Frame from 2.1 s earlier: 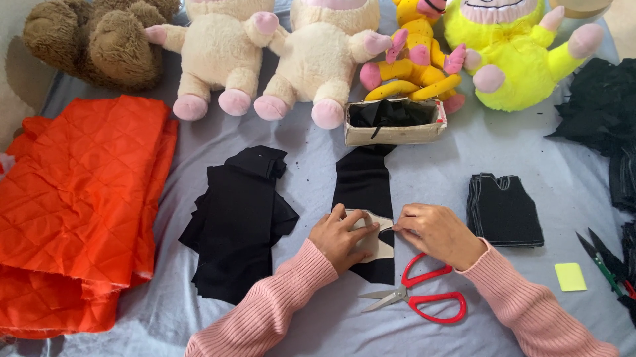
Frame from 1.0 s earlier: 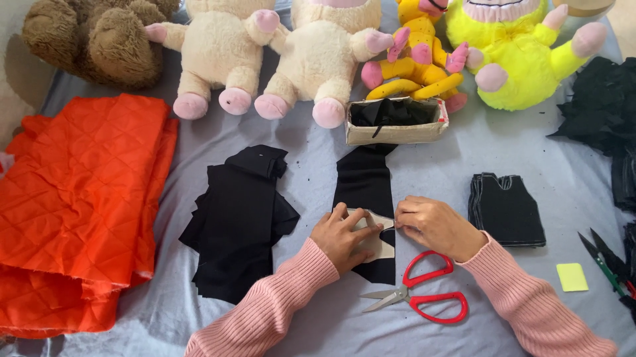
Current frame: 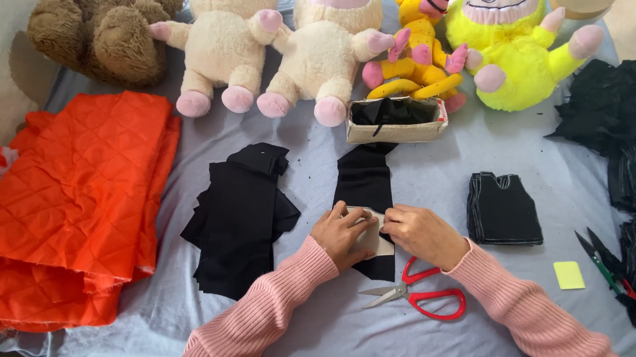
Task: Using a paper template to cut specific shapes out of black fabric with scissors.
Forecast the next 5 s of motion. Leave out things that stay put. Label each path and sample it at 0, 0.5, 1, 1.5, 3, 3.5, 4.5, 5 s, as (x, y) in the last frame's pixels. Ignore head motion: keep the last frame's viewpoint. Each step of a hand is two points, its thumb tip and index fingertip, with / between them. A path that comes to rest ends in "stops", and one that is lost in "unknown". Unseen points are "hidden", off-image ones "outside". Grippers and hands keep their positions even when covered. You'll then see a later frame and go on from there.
small pale tailor's chalk: (385, 226) (385, 225) (382, 231) hidden (393, 243) (395, 243) hidden hidden
left hand: (369, 254)/(371, 224) (370, 253)/(373, 224) (372, 254)/(372, 224) (373, 255)/(373, 223) (384, 251)/(373, 224) (374, 249)/(372, 227) (351, 245)/(373, 248) (337, 239)/(369, 251)
right hand: (390, 229)/(391, 233) (390, 228)/(391, 229) (383, 233)/(384, 231) (386, 233)/(381, 233) (396, 246)/(400, 247) (403, 244)/(400, 245) (381, 259)/(380, 261) (395, 255)/(399, 259)

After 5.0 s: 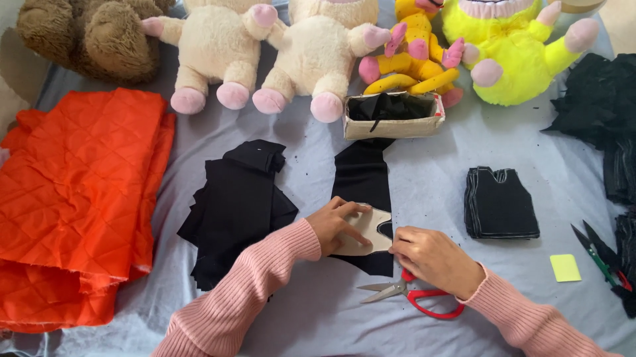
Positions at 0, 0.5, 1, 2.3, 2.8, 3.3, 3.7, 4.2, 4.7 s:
beige paper vest template: (363, 230) (360, 227) (360, 228) (358, 227) (359, 225) (360, 225) (352, 224) (349, 228) (346, 229)
small pale tailor's chalk: hidden hidden hidden hidden hidden hidden (378, 226) (340, 199) (333, 200)
left hand: (336, 236)/(368, 247) (336, 235)/(363, 243) (332, 241)/(360, 243) (330, 235)/(362, 228) (334, 234)/(362, 227) (330, 235)/(357, 236) (363, 248)/(365, 234) (376, 248)/(373, 235) (379, 246)/(379, 226)
right hand: (394, 251)/(398, 254) (373, 254)/(376, 260) (377, 250)/(379, 259) (349, 250)/(355, 262) (338, 247)/(338, 259) (365, 251)/(367, 264) (378, 230)/(374, 226) (344, 197)/(339, 198) (334, 199)/(336, 203)

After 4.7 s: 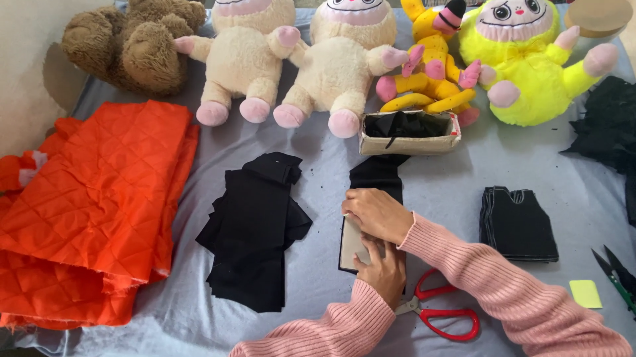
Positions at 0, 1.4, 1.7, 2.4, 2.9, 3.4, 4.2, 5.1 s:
beige paper vest template: (358, 243) (351, 253) (351, 251) (348, 262) (347, 265) (349, 256) (310, 196) (321, 202)
small pale tailor's chalk: (346, 213) hidden hidden hidden hidden hidden (428, 215) hidden
long black fabric strip: (377, 181) (377, 181) (377, 181) (377, 181) (377, 181) (377, 181) (377, 181) (379, 246)
left hand: (391, 261)/(391, 241) (390, 264)/(390, 249) (397, 264)/(393, 253) (396, 263)/(392, 252) (394, 268)/(389, 250) (387, 276)/(385, 249) (352, 246)/(349, 219) (323, 215)/(324, 183)
right hand: (347, 212)/(349, 217) (342, 227)/(353, 234) (338, 219)/(350, 232) (336, 235)/(346, 248) (336, 254)/(345, 257) (337, 241)/(336, 246) (428, 215)/(430, 207) (387, 188)/(391, 172)

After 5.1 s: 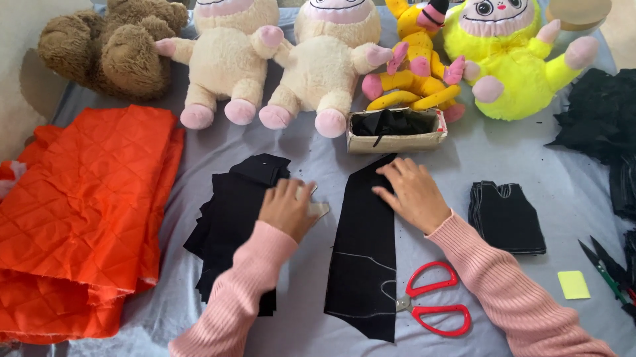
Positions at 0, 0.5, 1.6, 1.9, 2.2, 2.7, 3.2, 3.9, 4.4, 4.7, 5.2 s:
beige paper vest template: (310, 204) (309, 206) (363, 216) (362, 221) stops
left hand: (313, 218)/(312, 186) (311, 216)/(305, 184) (350, 175)/(339, 168) (352, 178)/(346, 160) (351, 162)/(347, 158) (342, 172)/(355, 164) (335, 187)/(344, 168) (342, 243)/(346, 200) stops
right hand: (375, 188)/(379, 172) (370, 177)/(368, 162) (376, 219)/(377, 190) (369, 226)/(372, 185) (367, 221)/(365, 192) (376, 205)/(372, 196) (367, 232)/(367, 196) (368, 231)/(367, 194) (375, 252)/(374, 188) (374, 221)/(369, 187) (411, 202)/(409, 200)

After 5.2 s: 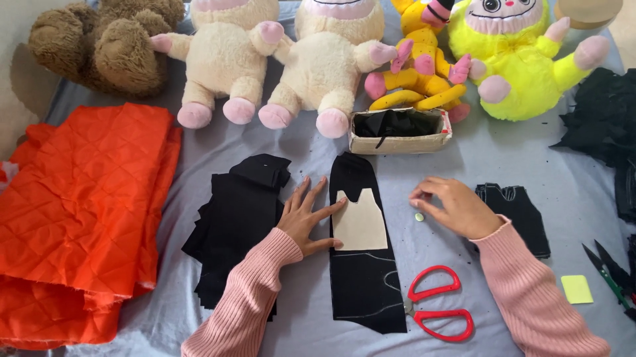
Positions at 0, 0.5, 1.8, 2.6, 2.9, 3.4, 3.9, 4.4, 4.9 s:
small pale tailor's chalk: (419, 217) (417, 221) (388, 207) (389, 205) (389, 210) (383, 207) stops
right hand: (413, 204)/(410, 202) (420, 227)/(422, 220) (375, 240)/(375, 192) (393, 209)/(392, 203) (392, 214)/(395, 211) (384, 209)/(387, 207) (390, 201)/(390, 200) (386, 204)/(387, 203) (384, 207)/(386, 205)

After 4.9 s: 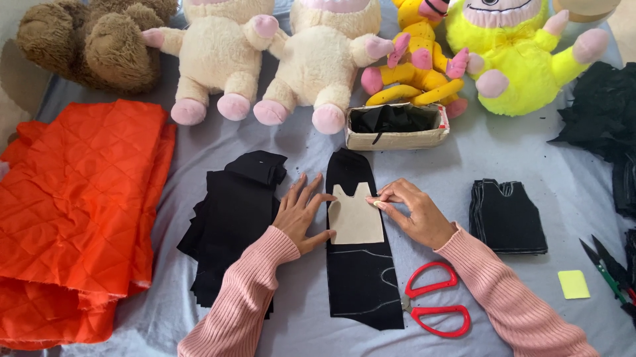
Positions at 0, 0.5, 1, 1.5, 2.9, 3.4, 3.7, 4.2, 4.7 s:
small pale tailor's chalk: (377, 202) (376, 202) (379, 197) (377, 199) (379, 198) (377, 201) (374, 196) (369, 185) (372, 194)
left hand: (334, 233)/(333, 200) (334, 235)/(335, 201) (339, 240)/(343, 197) (337, 238)/(343, 197) (352, 216)/(353, 214) (367, 232)/(363, 204) (371, 231)/(365, 201) (371, 232)/(368, 200) (373, 232)/(364, 192)
right hand: (380, 204)/(382, 202) (380, 203)/(383, 201) (383, 199)/(386, 198) (381, 201)/(383, 199) (376, 198)/(382, 198) (378, 201)/(377, 200) (376, 198)/(375, 197) (370, 186)/(371, 187) (372, 194)/(374, 195)

